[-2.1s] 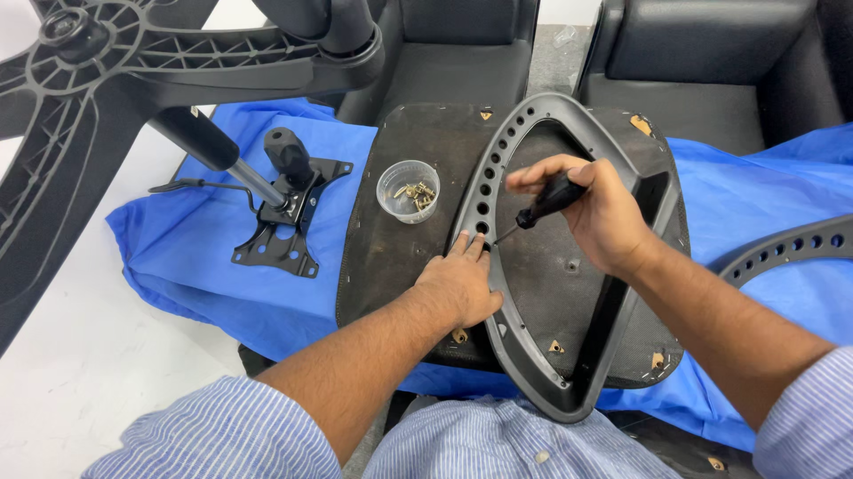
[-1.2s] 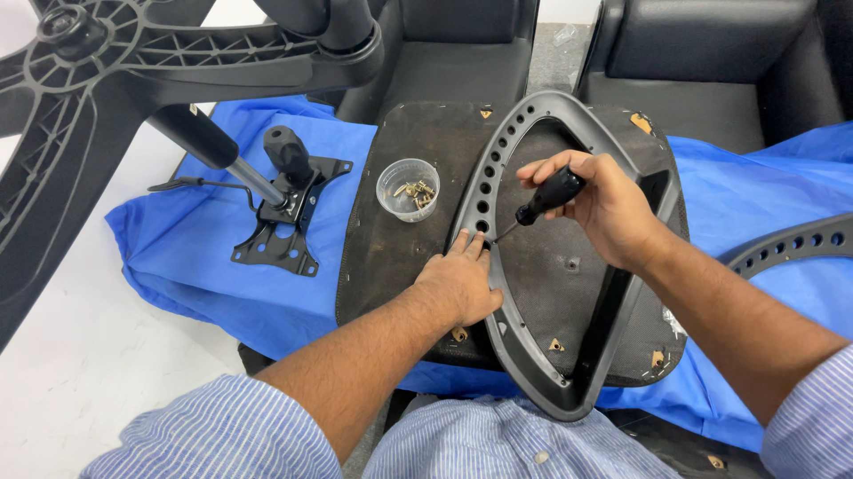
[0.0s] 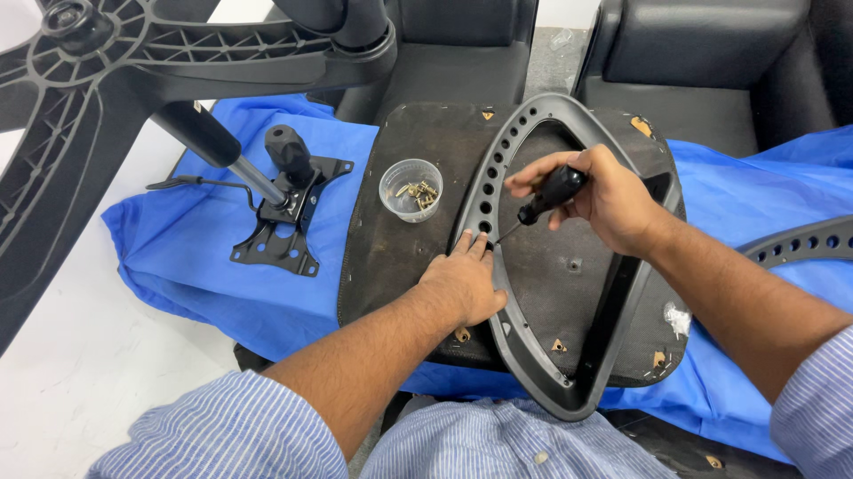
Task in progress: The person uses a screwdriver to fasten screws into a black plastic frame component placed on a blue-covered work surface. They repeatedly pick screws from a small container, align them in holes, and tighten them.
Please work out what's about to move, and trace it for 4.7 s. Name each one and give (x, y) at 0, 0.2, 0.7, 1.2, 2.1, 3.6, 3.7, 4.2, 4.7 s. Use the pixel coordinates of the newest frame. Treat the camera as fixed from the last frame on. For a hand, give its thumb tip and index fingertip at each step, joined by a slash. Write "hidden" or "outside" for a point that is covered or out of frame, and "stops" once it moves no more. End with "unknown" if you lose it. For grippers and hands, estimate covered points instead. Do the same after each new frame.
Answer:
right hand: (575, 158)/(524, 181) (575, 152)/(540, 182) (601, 164)/(562, 183) (578, 156)/(533, 183) (570, 153)/(533, 168) (588, 154)/(554, 173) (590, 156)/(554, 173) (567, 152)/(518, 167) (563, 148)/(532, 170)

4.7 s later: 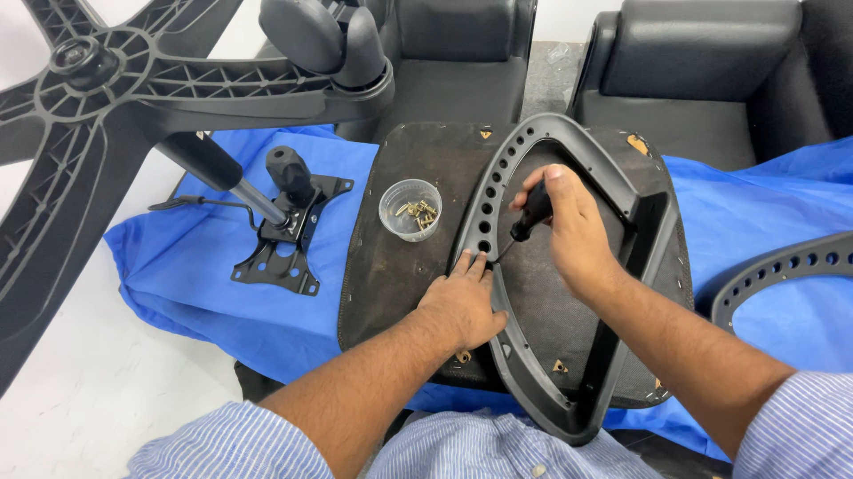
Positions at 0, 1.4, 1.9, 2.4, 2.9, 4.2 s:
black-handled screwdriver: (528, 222) (533, 227) (523, 227) (537, 230) (531, 234) (520, 248)
left hand: (502, 315)/(482, 270) (502, 313)/(482, 269) (502, 313)/(483, 268) (501, 312)/(482, 268) (501, 311)/(482, 269) (393, 246)/(400, 216)
right hand: (556, 170)/(526, 191) (549, 234)/(535, 210) (522, 234)/(526, 205) (554, 242)/(546, 213) (537, 237)/(572, 229) (538, 293)/(551, 247)

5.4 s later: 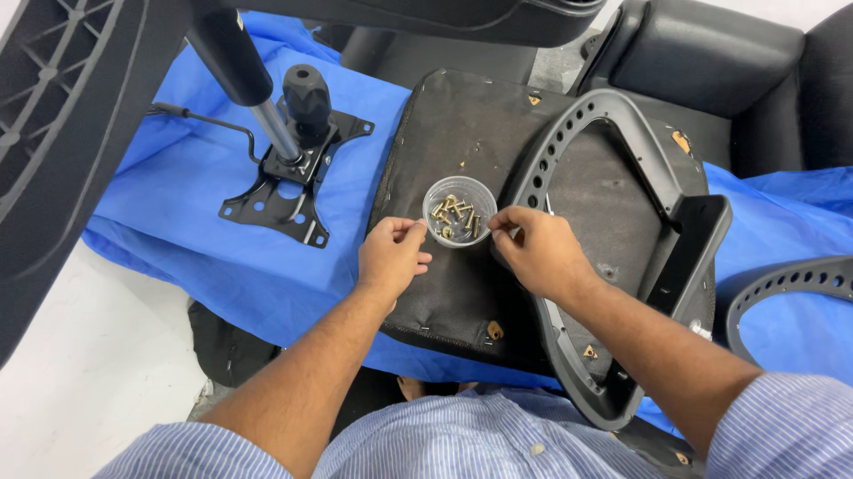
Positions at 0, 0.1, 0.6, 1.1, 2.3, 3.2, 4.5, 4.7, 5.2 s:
black plastic armrest frame with holes: (536, 192) (536, 192) (536, 192) (536, 192) (546, 196) (502, 205) (502, 225) (503, 251) (505, 265)
clear plastic cup of screws: (458, 212) (455, 209) (443, 210) (441, 205) (456, 205) (456, 205) (437, 167) (442, 150) (464, 144)
left hand: (424, 221)/(421, 228) (424, 222)/(423, 223) (427, 225)/(428, 226) (430, 223)/(428, 225) (493, 264)/(474, 256) (544, 294)/(517, 294) (407, 190)/(404, 180) (409, 173)/(407, 162) (422, 164)/(415, 179)
right hand: (498, 234)/(495, 226) (489, 227)/(481, 218) (446, 229)/(442, 225) (441, 223)/(443, 223) (640, 241)/(637, 246) (648, 204)/(671, 201) (521, 300)/(542, 259) (528, 326)/(544, 283) (540, 334)/(547, 284)

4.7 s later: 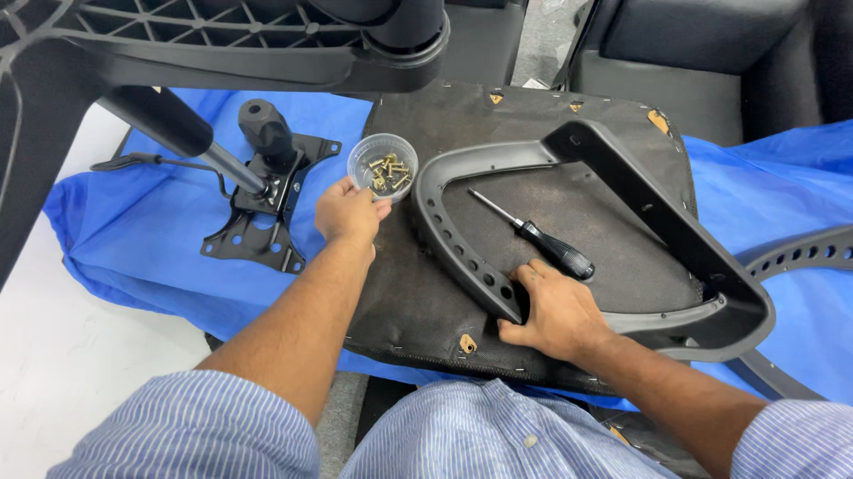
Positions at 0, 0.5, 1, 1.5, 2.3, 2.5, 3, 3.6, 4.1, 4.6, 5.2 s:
black plastic armrest frame with holes: (465, 258) (470, 271) (507, 296) (493, 292) (485, 281) (486, 281) (475, 274) (477, 273) (479, 273) (481, 277) (490, 289)
clear plastic cup of screws: (382, 168) (402, 162) stops
small metal screw: hidden hidden hidden hidden hidden (524, 278) (501, 268) (496, 273) (496, 274) (498, 277) hidden
left hand: (368, 190)/(365, 178) (374, 181)/(376, 194) (461, 251)/(428, 251) (451, 258)/(405, 262) (468, 260)/(440, 266) (467, 261)/(442, 266) (469, 263)/(448, 271) (466, 262)/(447, 271) (470, 262)/(450, 272) (472, 266)/(452, 274) (464, 264)/(447, 275)
right hand: (503, 330)/(517, 281) (516, 336)/(521, 282) (630, 233)/(611, 232) (599, 243)/(584, 247) (529, 271)/(529, 273) (527, 275)/(524, 273) (511, 269)/(511, 264) (501, 273)/(498, 269) (500, 275)/(496, 273) (505, 282)/(502, 278) (495, 281)/(493, 277)

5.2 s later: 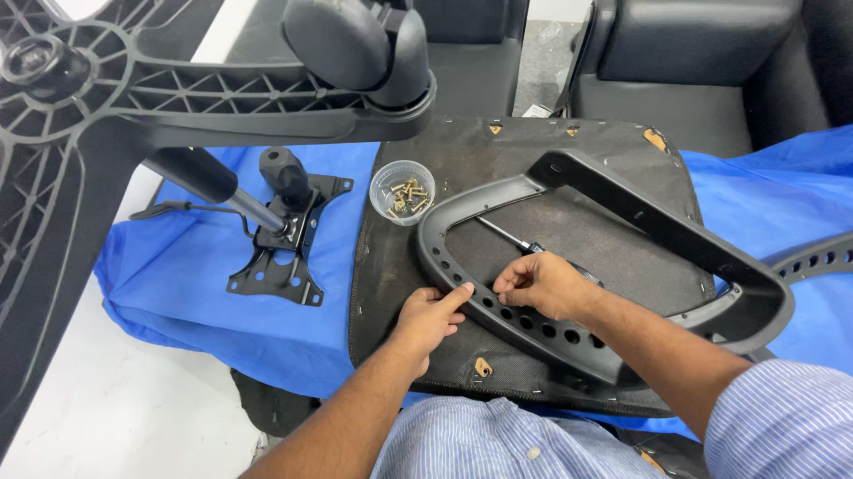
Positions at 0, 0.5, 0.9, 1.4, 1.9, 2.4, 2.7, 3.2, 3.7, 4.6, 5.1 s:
black-handled screwdriver: (534, 250) (534, 250) (534, 250) (534, 250) (534, 250) (550, 254) (573, 244) (595, 239) (586, 236) (568, 232) (573, 230)
black plastic armrest frame with holes: (496, 309) (491, 308) (493, 315) (492, 318) (494, 309) (507, 302) (517, 313) (526, 319) stops
left hand: (469, 286)/(454, 296) (466, 284)/(455, 295) (468, 292)/(462, 305) (467, 295)/(461, 309) (469, 287)/(458, 299) (476, 285)/(459, 294) (488, 290)/(480, 275) (512, 327)/(502, 293) (509, 332)/(501, 295) (504, 306)/(499, 298) (500, 299)/(499, 298)
right hand: (502, 300)/(499, 296) (494, 297)/(493, 297) (493, 305)/(494, 308) (492, 308)/(494, 311) (499, 296)/(499, 298) (560, 278)/(568, 253) (607, 261)/(604, 239) (631, 200)/(629, 202) (615, 198)/(617, 200) (583, 203)/(589, 173) (597, 199)/(603, 173)

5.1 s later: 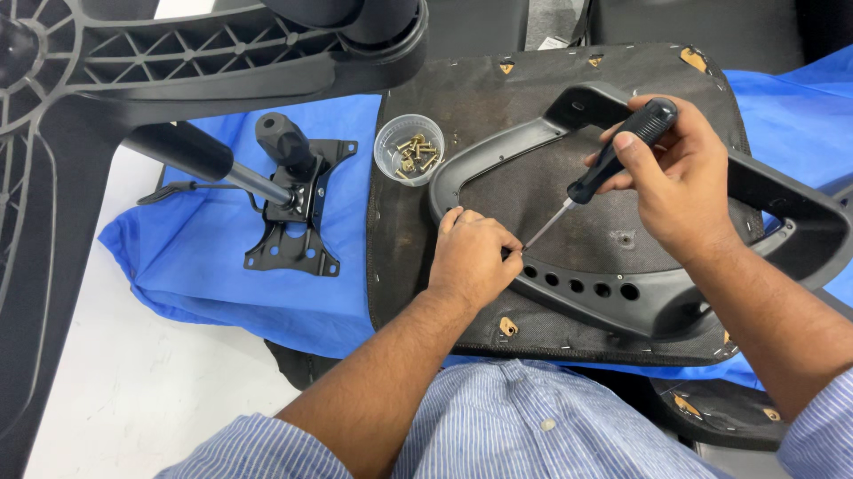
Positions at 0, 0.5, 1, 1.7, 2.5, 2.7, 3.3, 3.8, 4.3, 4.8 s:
black-handled screwdriver: (596, 176) (591, 179) (573, 189) (565, 196) (556, 208) (560, 206) (555, 214) (557, 207) (561, 198) (545, 202)
left hand: (518, 256)/(517, 255) (516, 257)/(516, 254) (515, 262)/(517, 259) (537, 314)/(503, 260) stops
right hand: (623, 137)/(630, 106) (612, 143)/(623, 113) (573, 168)/(601, 125) (611, 151)/(589, 114) (549, 199)/(568, 140) (563, 198)/(573, 136) (561, 217)/(557, 157) (545, 201)/(555, 163) (550, 192)/(566, 164) (521, 219)/(549, 187)

